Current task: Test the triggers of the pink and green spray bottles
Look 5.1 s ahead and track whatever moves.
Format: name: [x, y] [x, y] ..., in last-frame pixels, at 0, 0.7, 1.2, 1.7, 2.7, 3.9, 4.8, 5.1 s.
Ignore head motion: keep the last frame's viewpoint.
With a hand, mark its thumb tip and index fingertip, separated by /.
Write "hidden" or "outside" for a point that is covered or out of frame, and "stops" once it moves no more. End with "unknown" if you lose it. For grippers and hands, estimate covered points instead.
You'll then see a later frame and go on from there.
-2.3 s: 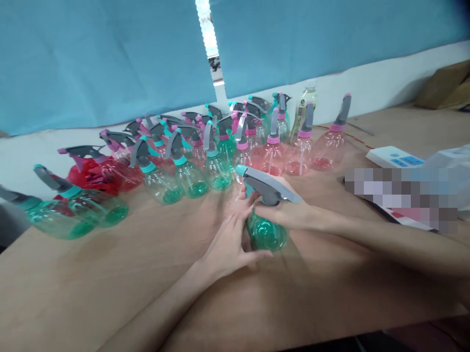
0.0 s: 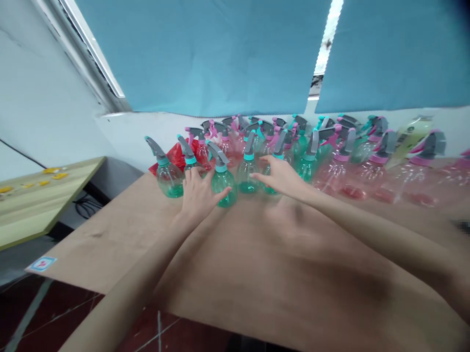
green spray bottle with grey trigger head: [222, 181] [221, 166] stops
green spray bottle with grey trigger head: [248, 168] [248, 168] [252, 181] [312, 223] [414, 229] [419, 212] [405, 208] [405, 207]
left hand: [228, 187]/[215, 172] [227, 176]/[213, 161] [240, 187]/[226, 175] [331, 260]/[308, 207] [410, 280]/[384, 212] [332, 238]/[328, 208] [333, 238]/[325, 215] [336, 238]/[328, 215]
right hand: [252, 176]/[258, 160] [238, 175]/[251, 158] [245, 192]/[256, 175] [322, 249]/[313, 214] [425, 208]/[415, 186] [407, 196]/[407, 191] [397, 193]/[384, 179] [399, 193]/[391, 181]

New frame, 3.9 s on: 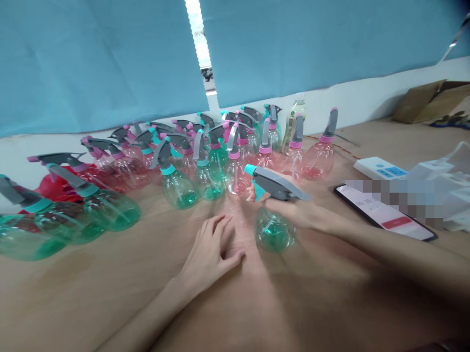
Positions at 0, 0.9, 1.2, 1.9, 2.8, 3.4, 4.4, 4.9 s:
left hand: [239, 250]/[233, 219] [241, 249]/[237, 223] [244, 248]/[239, 222] [253, 238]/[249, 217] [246, 234]/[244, 214] stops
right hand: [265, 203]/[261, 200] [264, 198]/[253, 186] [264, 198]/[256, 188] [265, 199]/[250, 184] [265, 198]/[256, 194] [264, 198]/[255, 193] [264, 198]/[252, 190] [262, 198]/[254, 196]

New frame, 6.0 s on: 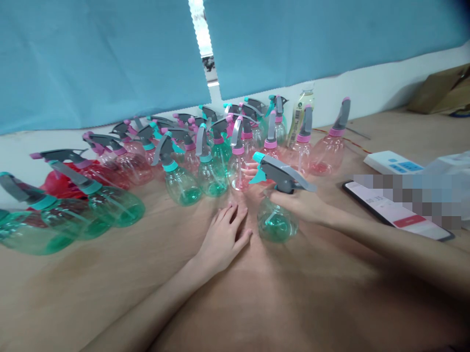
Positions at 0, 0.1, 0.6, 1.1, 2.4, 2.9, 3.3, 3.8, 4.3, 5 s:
right hand: [266, 194]/[259, 193] [266, 194]/[258, 192] [269, 193]/[270, 193] [269, 192]/[264, 187] [267, 194]/[247, 173] [267, 192]/[249, 179] unknown

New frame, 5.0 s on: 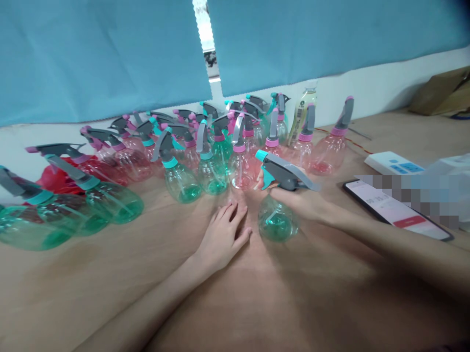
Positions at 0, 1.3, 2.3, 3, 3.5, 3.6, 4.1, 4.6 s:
green spray bottle with grey trigger head: [279, 206] [278, 206] [278, 206] [279, 205] [279, 206] [279, 206] [259, 212] [166, 236]
left hand: [250, 229]/[247, 208] [250, 229]/[247, 208] [250, 228]/[246, 208] [248, 229]/[246, 208] [249, 229]/[247, 210] [249, 230]/[247, 210] [263, 248]/[248, 205] [189, 249]/[167, 221]
right hand: [270, 191]/[264, 186] [270, 192]/[250, 175] [272, 193]/[259, 181] [270, 189]/[271, 187] [270, 192]/[255, 180] [269, 192]/[258, 183] [244, 197]/[233, 182] [130, 226]/[134, 202]

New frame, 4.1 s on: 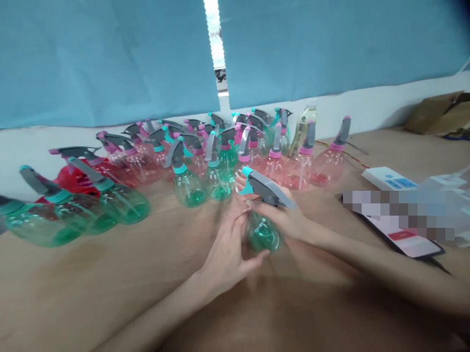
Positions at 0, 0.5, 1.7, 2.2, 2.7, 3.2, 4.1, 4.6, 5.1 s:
green spray bottle with grey trigger head: [263, 218] [178, 236] [155, 192] [154, 187] stops
green spray bottle with grey trigger head: [185, 180] [185, 180] [189, 185] [188, 188] [199, 226] [255, 220] [289, 216] [283, 216] [282, 215]
left hand: [265, 253]/[252, 211] [196, 250]/[176, 223] [163, 201]/[146, 189] [160, 207]/[147, 190] [210, 249]/[195, 210] [274, 247]/[243, 208] [243, 236]/[236, 211] unknown
right hand: [250, 204]/[240, 189] [145, 226]/[149, 204] [181, 195]/[191, 171] [181, 199]/[191, 175] [202, 249]/[197, 211] [241, 220]/[248, 181] [283, 203]/[271, 191] [278, 202]/[283, 199] [273, 200]/[262, 190]

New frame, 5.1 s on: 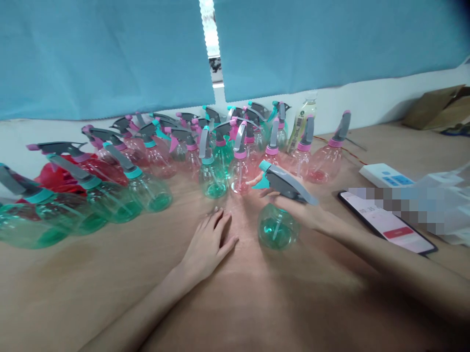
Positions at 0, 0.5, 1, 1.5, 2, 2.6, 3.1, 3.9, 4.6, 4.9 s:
right hand: [269, 200]/[257, 189] [269, 202]/[252, 180] [268, 201]/[252, 179] [267, 199]/[253, 179] [270, 200]/[254, 183] [269, 199]/[256, 188] [272, 202]/[261, 195] [269, 204]/[253, 189] [270, 208]/[247, 183] [269, 204]/[253, 192]

